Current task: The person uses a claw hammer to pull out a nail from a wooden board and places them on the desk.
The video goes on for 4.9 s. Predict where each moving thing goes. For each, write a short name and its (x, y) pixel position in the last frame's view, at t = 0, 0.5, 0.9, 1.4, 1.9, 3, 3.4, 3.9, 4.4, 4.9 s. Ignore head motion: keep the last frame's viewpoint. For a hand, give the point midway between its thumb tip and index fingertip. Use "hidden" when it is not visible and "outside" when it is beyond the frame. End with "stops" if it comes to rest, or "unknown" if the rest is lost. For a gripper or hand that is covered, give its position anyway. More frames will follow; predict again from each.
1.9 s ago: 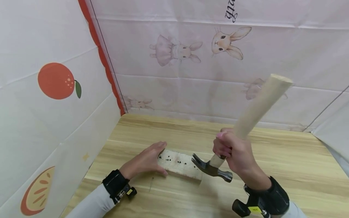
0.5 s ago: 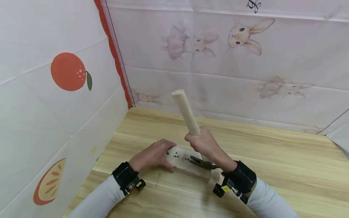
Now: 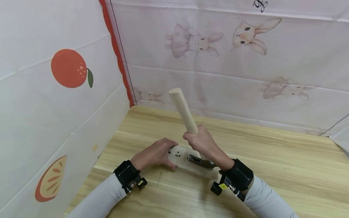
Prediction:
claw hammer with wooden handle: (193, 130) (191, 129) (194, 129) (200, 130) (207, 131) (229, 133) (234, 134) (240, 137) (242, 138) (247, 139)
right hand: (185, 139) (183, 138) (184, 139) (188, 138) (193, 139) (211, 142) (216, 142) (221, 143) (223, 145) (228, 145)

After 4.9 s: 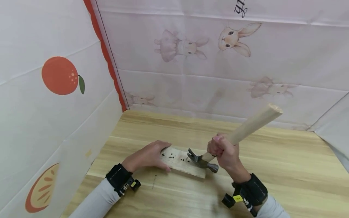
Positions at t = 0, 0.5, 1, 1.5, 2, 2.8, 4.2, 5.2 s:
claw hammer with wooden handle: (235, 137) (244, 138) (249, 143) (253, 147) (257, 152) (256, 155) (256, 157) (258, 159)
thin metal nail: (188, 158) (190, 158) (187, 163) (186, 169) (185, 171) (185, 174) (185, 175) hidden
left hand: (169, 157) (168, 155) (171, 154) (180, 164) (183, 172) (183, 177) (183, 177) (156, 179)
right hand: (217, 144) (225, 145) (226, 151) (227, 158) (227, 161) (226, 165) (225, 168) (228, 169)

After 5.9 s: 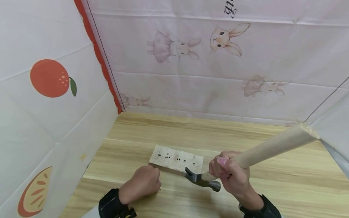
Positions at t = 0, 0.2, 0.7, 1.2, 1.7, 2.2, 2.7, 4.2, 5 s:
claw hammer with wooden handle: (251, 157) (251, 157) (249, 155) (241, 146) (214, 124) (179, 117) (160, 122) (162, 124) (175, 126)
left hand: (152, 182) (152, 181) (151, 179) (158, 164) (161, 154) stops
right hand: (223, 167) (223, 167) (221, 166) (214, 157) (193, 138) (167, 129) (154, 135) (153, 133) (163, 135)

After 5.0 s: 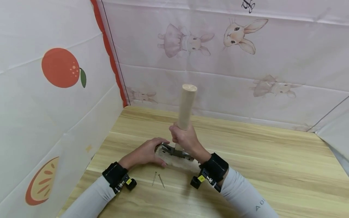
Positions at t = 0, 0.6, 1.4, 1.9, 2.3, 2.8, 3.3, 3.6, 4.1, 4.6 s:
claw hammer with wooden handle: (183, 122) (185, 127) (211, 124) (223, 127) (221, 129) (225, 128) (235, 136) (237, 142) (241, 149) (245, 153)
thin metal nail: (165, 148) (165, 149) (170, 148) (172, 146) (171, 146) (173, 150) (177, 159) (178, 165) (179, 169) (183, 169)
left hand: (166, 153) (166, 154) (167, 152) (167, 152) (167, 153) (167, 151) (173, 157) (176, 167) (176, 172) (181, 170)
right hand: (171, 131) (172, 136) (194, 132) (205, 132) (204, 134) (206, 135) (211, 145) (212, 153) (216, 159) (221, 162)

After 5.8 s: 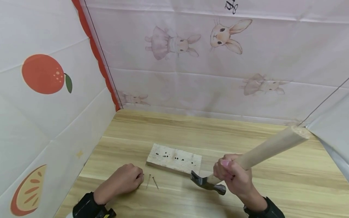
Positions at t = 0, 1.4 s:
claw hammer with wooden handle: (248, 159) (241, 165)
left hand: (137, 178) (148, 165)

